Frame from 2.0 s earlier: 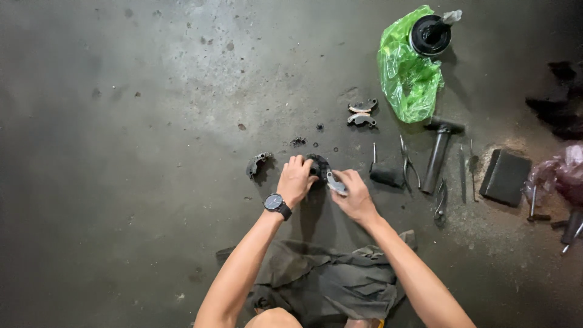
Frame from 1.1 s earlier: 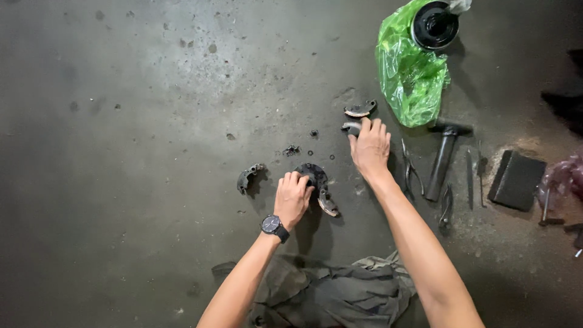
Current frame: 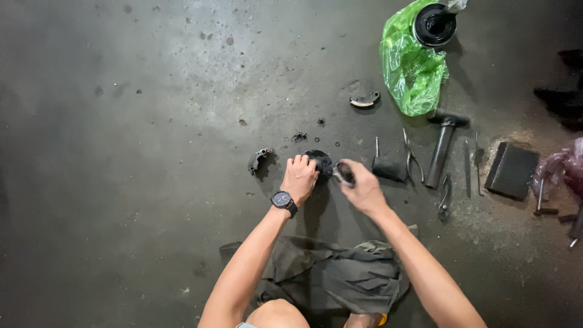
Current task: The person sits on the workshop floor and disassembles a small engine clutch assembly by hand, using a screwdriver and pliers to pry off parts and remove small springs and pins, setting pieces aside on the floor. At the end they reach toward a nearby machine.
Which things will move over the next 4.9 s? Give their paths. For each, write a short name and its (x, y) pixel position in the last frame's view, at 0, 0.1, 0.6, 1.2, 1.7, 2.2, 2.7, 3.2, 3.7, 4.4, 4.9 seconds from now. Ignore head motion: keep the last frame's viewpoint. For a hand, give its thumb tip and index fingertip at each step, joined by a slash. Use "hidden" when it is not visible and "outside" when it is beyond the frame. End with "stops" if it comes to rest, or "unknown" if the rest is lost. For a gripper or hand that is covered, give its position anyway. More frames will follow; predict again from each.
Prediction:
silver curved clutch shoe: hidden hidden hidden (301, 178) (296, 172) (291, 166) (285, 160) (287, 162) (292, 162) (290, 162) hidden
silver curved clutch shoe: (344, 173) (337, 180) (332, 181) (332, 182) (335, 181) (332, 189) (314, 198) (312, 202) hidden hidden hidden
silver curved clutch shoe: (364, 100) (364, 100) (364, 100) (364, 100) (364, 100) (364, 100) (362, 100) (354, 169) (338, 175) (320, 163) (334, 181)
left hand: (318, 174)/(313, 168) (318, 174)/(313, 168) (318, 174)/(314, 167) (304, 185)/(297, 182) (319, 176)/(310, 165) (314, 172)/(314, 167) (315, 176)/(315, 164) (315, 178)/(317, 164) (320, 184)/(321, 174) (316, 187)/(318, 177) (321, 174)/(308, 153)
right hand: (344, 182)/(344, 160) (339, 189)/(336, 165) (332, 192)/(331, 168) (333, 191)/(331, 168) (333, 196)/(339, 170) (383, 164)/(390, 156) (360, 113)/(358, 93) (355, 178)/(360, 164) (341, 184)/(338, 164) (366, 159)/(368, 141) (330, 191)/(340, 173)

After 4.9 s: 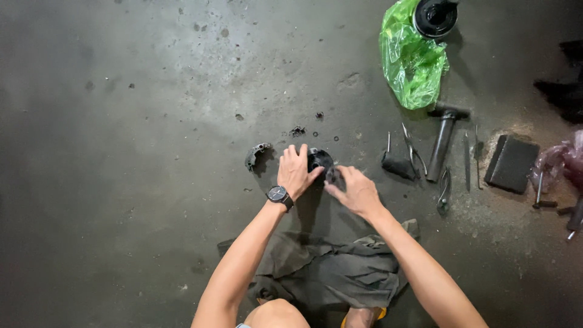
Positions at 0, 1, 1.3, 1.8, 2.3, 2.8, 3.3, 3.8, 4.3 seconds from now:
silver curved clutch shoe: (333, 176) hidden hidden hidden (331, 157) (333, 159) (336, 159) (332, 154) hidden
left hand: (320, 169)/(306, 148) (316, 173)/(306, 145) (315, 173)/(307, 146) (316, 173)/(306, 146) (315, 172)/(306, 146) (316, 174)/(306, 146) (315, 173)/(307, 146) (319, 172)/(306, 151) (302, 171)/(318, 141)
right hand: (329, 186)/(339, 168) (330, 164)/(332, 145) (328, 161)/(326, 150) (329, 158)/(328, 143) (344, 158)/(341, 142) (330, 161)/(333, 143) (350, 149)/(354, 136) (340, 153)/(339, 137) (330, 178)/(336, 169)

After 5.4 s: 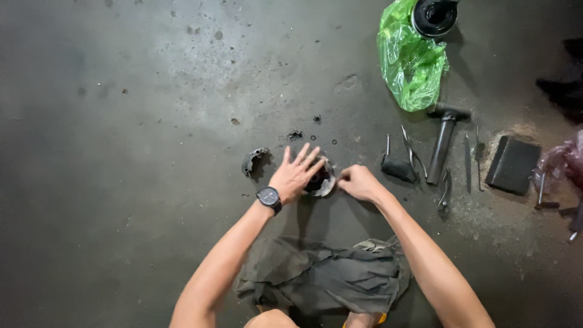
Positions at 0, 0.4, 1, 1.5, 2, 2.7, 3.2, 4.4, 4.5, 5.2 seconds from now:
left hand: (300, 187)/(316, 152) (324, 192)/(301, 156) (324, 193)/(301, 153) (324, 192)/(302, 153) (319, 168)/(315, 155) (320, 166)/(325, 164) (322, 169)/(328, 169) (320, 190)/(303, 155) stops
right hand: (340, 180)/(338, 176) (326, 169)/(332, 153) (328, 163)/(343, 160) (323, 168)/(324, 161) (337, 166)/(337, 161) (331, 171)/(331, 159) (328, 174)/(333, 167) (326, 168)/(327, 162) (331, 161)/(332, 153) (345, 161)/(344, 153)

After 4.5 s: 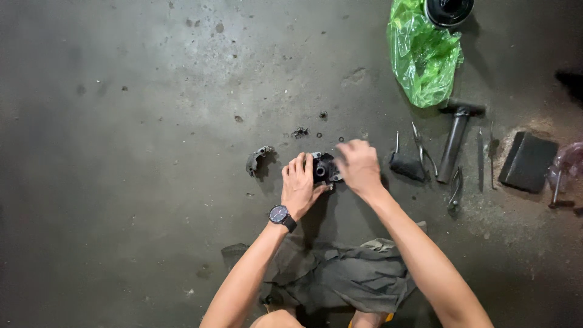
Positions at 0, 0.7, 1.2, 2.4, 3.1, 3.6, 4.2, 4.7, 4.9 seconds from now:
round black clutch hub plate: (322, 169) (324, 171) (347, 173) (339, 201) (345, 194) (353, 208) (326, 179) (313, 179) (319, 169)
small black washer: (341, 138) (341, 138) (341, 138) (341, 138) (341, 138) (341, 138) (341, 138) (341, 138) (356, 136)
left hand: (327, 188)/(309, 154) (330, 189)/(313, 154) (356, 205)/(335, 140) (348, 231)/(345, 173) (348, 231)/(342, 156) (346, 237)/(358, 184) (336, 205)/(324, 150) (309, 205)/(319, 161) (320, 196)/(334, 155)
right hand: (337, 160)/(339, 152) (351, 159)/(351, 151) (359, 189)/(349, 147) (370, 171)/(343, 164) (347, 228)/(351, 150) (370, 177)/(344, 166) (355, 179)/(363, 137) (341, 139)/(343, 135) (352, 134)/(357, 134)

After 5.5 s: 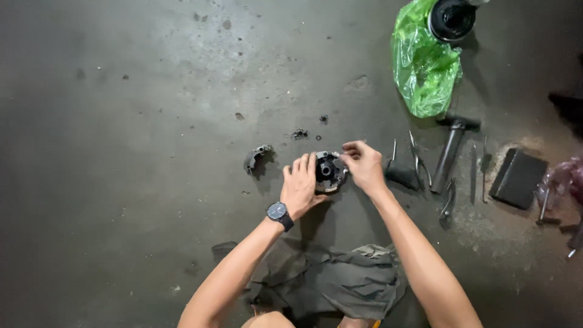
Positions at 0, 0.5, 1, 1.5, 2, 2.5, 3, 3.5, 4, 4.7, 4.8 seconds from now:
dark worn clutch shoe: (256, 158) (256, 158) (256, 158) (256, 158) (256, 158) (256, 158) (256, 158) (256, 158) (256, 158) (273, 143) (345, 117)
small black washer: (342, 154) (325, 153) hidden hidden hidden hidden hidden hidden hidden hidden hidden
small black washer: (318, 138) (318, 138) (318, 138) (342, 152) (339, 178) (340, 175) hidden hidden hidden hidden hidden
bunch of small dark springs and clips: (300, 134) (300, 134) (300, 134) (300, 134) (300, 134) (300, 134) (294, 133) (306, 132) (318, 132) stops
left hand: (326, 198)/(311, 152) (320, 188)/(314, 153) (319, 187)/(314, 152) (319, 188)/(314, 154) (323, 193)/(315, 154) (324, 193)/(315, 153) (285, 135)/(288, 129) (295, 136)/(296, 129) (228, 152)/(221, 145) (229, 150)/(222, 141) (266, 145)/(262, 135)
right hand: (342, 155)/(343, 149) (326, 152)/(328, 148) (322, 141)/(328, 131) (345, 151)/(349, 147) (342, 180)/(341, 176) (342, 182)/(342, 177) (305, 135)/(299, 122) (311, 134)/(313, 127) (287, 149)/(272, 137) (281, 146)/(278, 141) (347, 124)/(341, 115)

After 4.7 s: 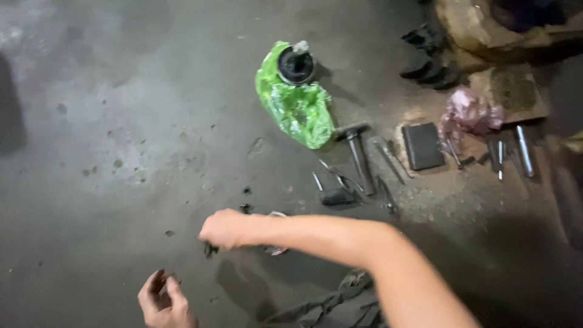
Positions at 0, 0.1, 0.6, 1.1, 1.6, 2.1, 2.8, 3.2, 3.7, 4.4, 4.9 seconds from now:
dark worn clutch shoe: (210, 246) (253, 193) (410, 109) (399, 96) (404, 85) hidden hidden hidden hidden hidden hidden
left hand: (172, 279)/(161, 275) (202, 256)/(193, 249) (227, 255)/(217, 248) (214, 267)/(205, 263) (233, 241)/(228, 231) (216, 239)/(213, 236) (248, 215)/(238, 213) (242, 222)/(235, 212) (242, 216)/(242, 215) (267, 248)/(265, 245) (270, 248)/(264, 246)
right hand: (220, 243)/(215, 240) (259, 197)/(251, 191) (409, 102)/(424, 101) (399, 89)/(407, 91) (402, 94)/(402, 102) (265, 215)/(261, 209) (249, 209)/(242, 203) (247, 206)/(245, 200) (253, 204)/(252, 198) (290, 201)/(286, 195) (357, 170)/(356, 164)

